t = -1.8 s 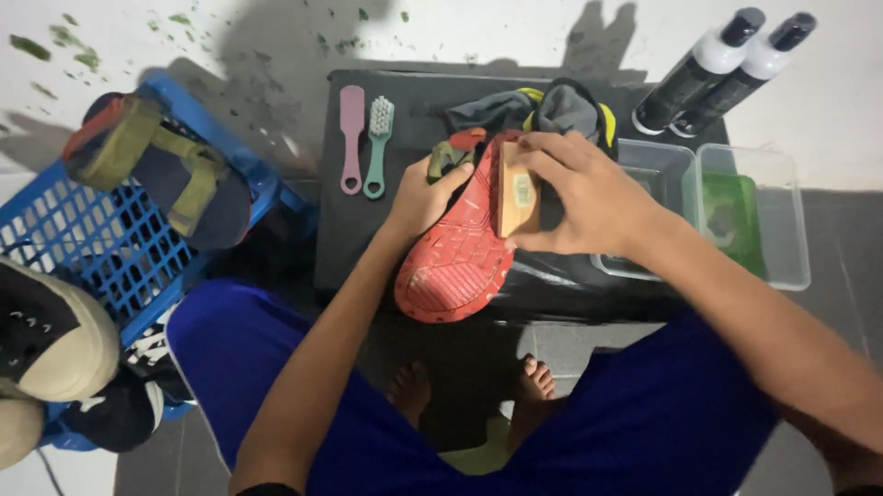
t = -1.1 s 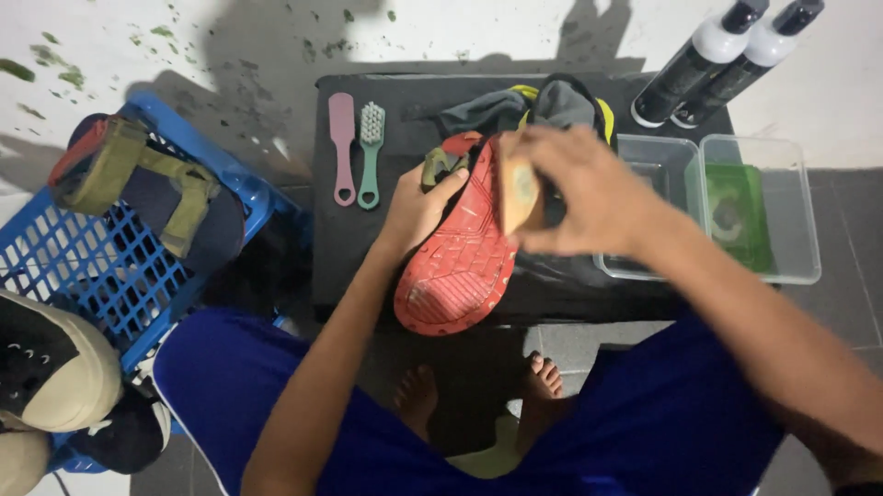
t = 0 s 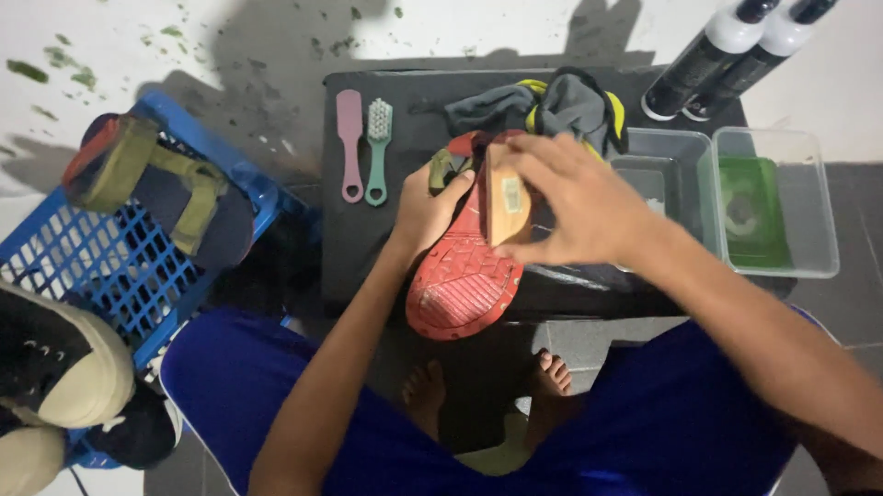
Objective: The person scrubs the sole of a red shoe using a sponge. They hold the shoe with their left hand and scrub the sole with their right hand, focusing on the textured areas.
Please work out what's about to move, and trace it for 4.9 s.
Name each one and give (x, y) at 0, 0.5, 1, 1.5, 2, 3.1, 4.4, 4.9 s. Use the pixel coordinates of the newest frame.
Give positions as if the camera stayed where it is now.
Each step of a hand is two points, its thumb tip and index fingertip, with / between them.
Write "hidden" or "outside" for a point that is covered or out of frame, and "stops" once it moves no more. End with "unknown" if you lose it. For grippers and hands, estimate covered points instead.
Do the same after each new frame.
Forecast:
wooden scrub brush: (508, 196) (517, 202) (517, 196) (529, 180) (543, 167) (509, 214) (521, 181) (533, 170)
left hand: (481, 178)/(467, 163) (470, 185)/(468, 176) stops
right hand: (498, 257)/(499, 169) (532, 259)/(509, 183) (526, 252)/(504, 172) (536, 237)/(525, 154) (544, 224)/(541, 143) (517, 275)/(496, 181) (525, 233)/(513, 152) (535, 230)/(530, 144)

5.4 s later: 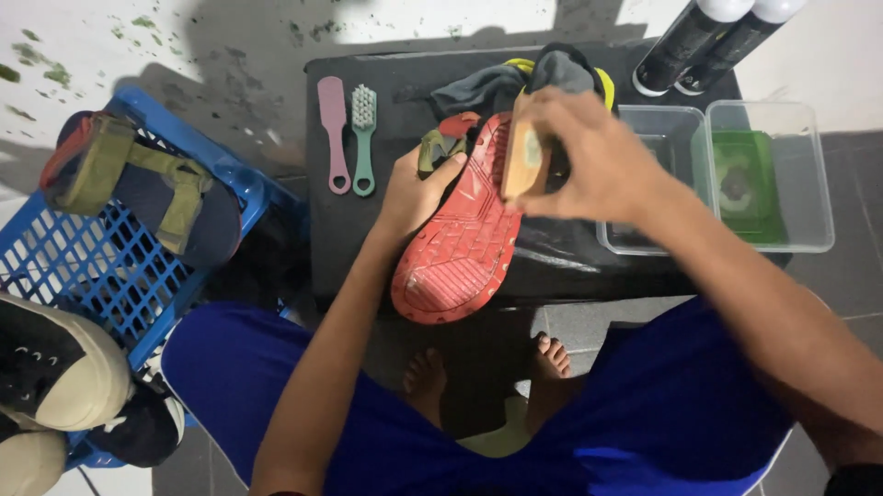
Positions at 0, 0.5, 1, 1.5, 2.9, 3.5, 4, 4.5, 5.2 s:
wooden scrub brush: (524, 152) (517, 168) (509, 189) (510, 187) (508, 149) (523, 134) (515, 152) (509, 179) (516, 169)
right hand: (516, 211)/(523, 124) (508, 223)/(511, 135) (517, 252)/(497, 171) (527, 245)/(501, 176) (514, 177)/(504, 136) (531, 166)/(520, 107) (524, 183)/(506, 118) (518, 210)/(501, 153) (525, 199)/(507, 141)

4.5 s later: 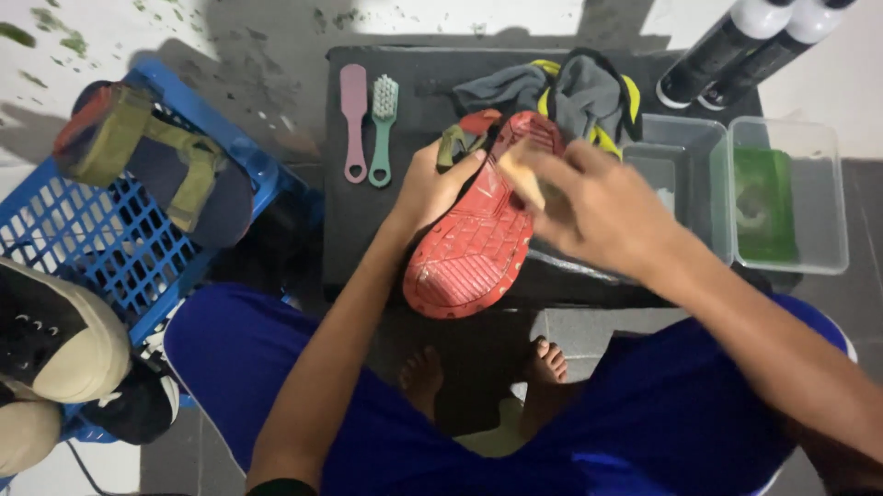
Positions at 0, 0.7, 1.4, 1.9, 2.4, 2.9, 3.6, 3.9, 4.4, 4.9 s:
wooden scrub brush: (527, 176) (535, 166) (546, 162) (535, 173) (531, 181) (544, 147) (534, 136) (524, 157) (538, 138) (517, 170)
right hand: (535, 208)/(521, 150) (541, 197)/(528, 138) (542, 199)/(537, 136) (531, 216)/(529, 146) (533, 218)/(522, 154) (541, 185)/(538, 123) (532, 174)/(528, 122) (524, 193)/(516, 140) (536, 178)/(532, 124) (515, 211)/(509, 160)

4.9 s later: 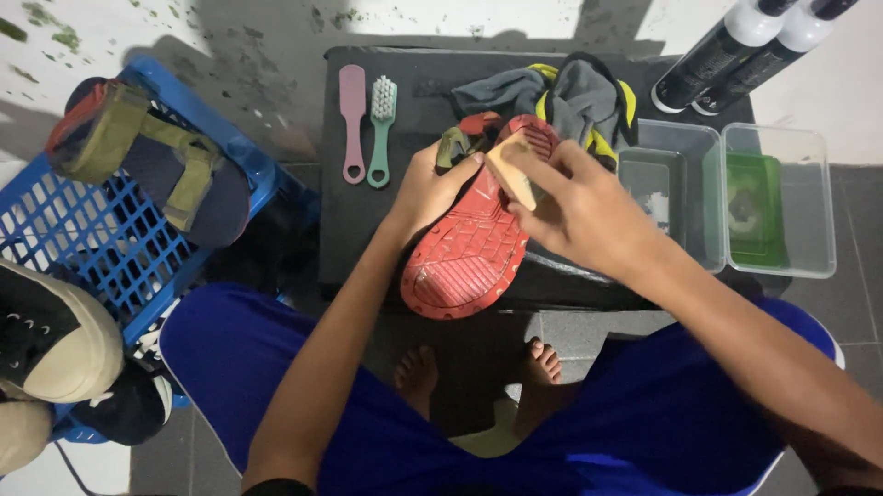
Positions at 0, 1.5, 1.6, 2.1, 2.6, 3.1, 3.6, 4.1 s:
wooden scrub brush: (515, 171) (521, 166) (523, 163) (533, 147) (534, 152) (517, 168) (515, 170) (526, 149)
right hand: (513, 212)/(507, 160) (524, 204)/(517, 150) (524, 198)/(517, 144) (536, 184)/(535, 130) (532, 180)/(529, 130) (519, 205)/(509, 157) (521, 206)/(507, 160) (529, 186)/(522, 138)

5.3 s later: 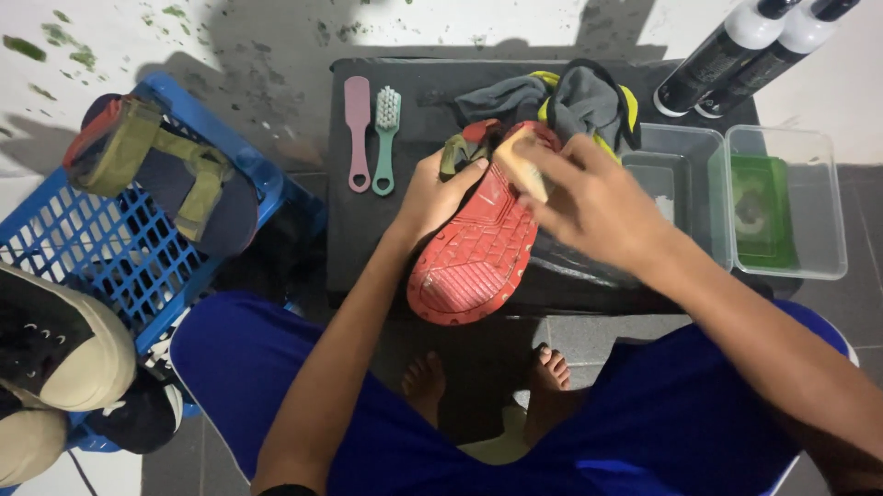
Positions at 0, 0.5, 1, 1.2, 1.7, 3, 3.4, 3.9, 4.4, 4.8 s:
wooden scrub brush: (524, 164) (537, 145) (541, 150) (522, 171) (523, 167) (518, 176) (513, 184) (518, 178) (530, 162) (521, 178)
right hand: (527, 203)/(518, 152) (541, 184)/(537, 133) (538, 187)/(540, 136) (523, 208)/(515, 160) (528, 204)/(523, 155) (523, 214)/(518, 168) (516, 221)/(509, 176) (526, 215)/(514, 170) (534, 200)/(533, 150) (525, 211)/(519, 163)

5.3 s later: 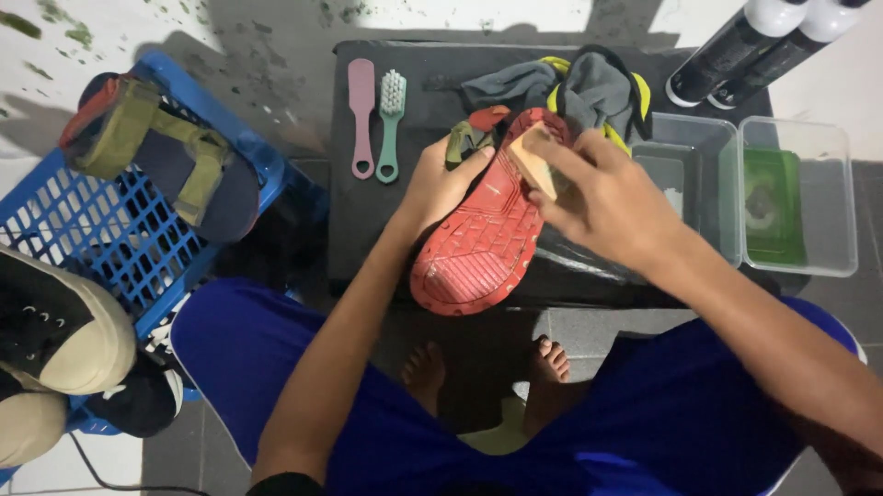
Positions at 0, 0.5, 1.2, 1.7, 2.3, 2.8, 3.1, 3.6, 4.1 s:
red-soled sandal: (486, 214) (485, 212) (485, 209) (487, 210) (487, 181) (484, 179) stops
wooden scrub brush: (534, 161) (524, 182) (498, 225) (526, 194) (529, 185) (503, 248) (520, 227) (504, 261) (495, 275)
left hand: (498, 148)/(492, 141) (492, 151)/(487, 145) (488, 151)/(483, 143) (493, 150)/(488, 143) (488, 116)/(478, 101) (471, 126)/(473, 112) stops
right hand: (537, 201)/(533, 150) (531, 216)/(522, 174) (515, 253)/(510, 222) (536, 228)/(524, 188) (536, 222)/(522, 173) (522, 284)/(499, 235) (535, 254)/(509, 200) (526, 294)/(488, 246) (517, 303)/(476, 263)

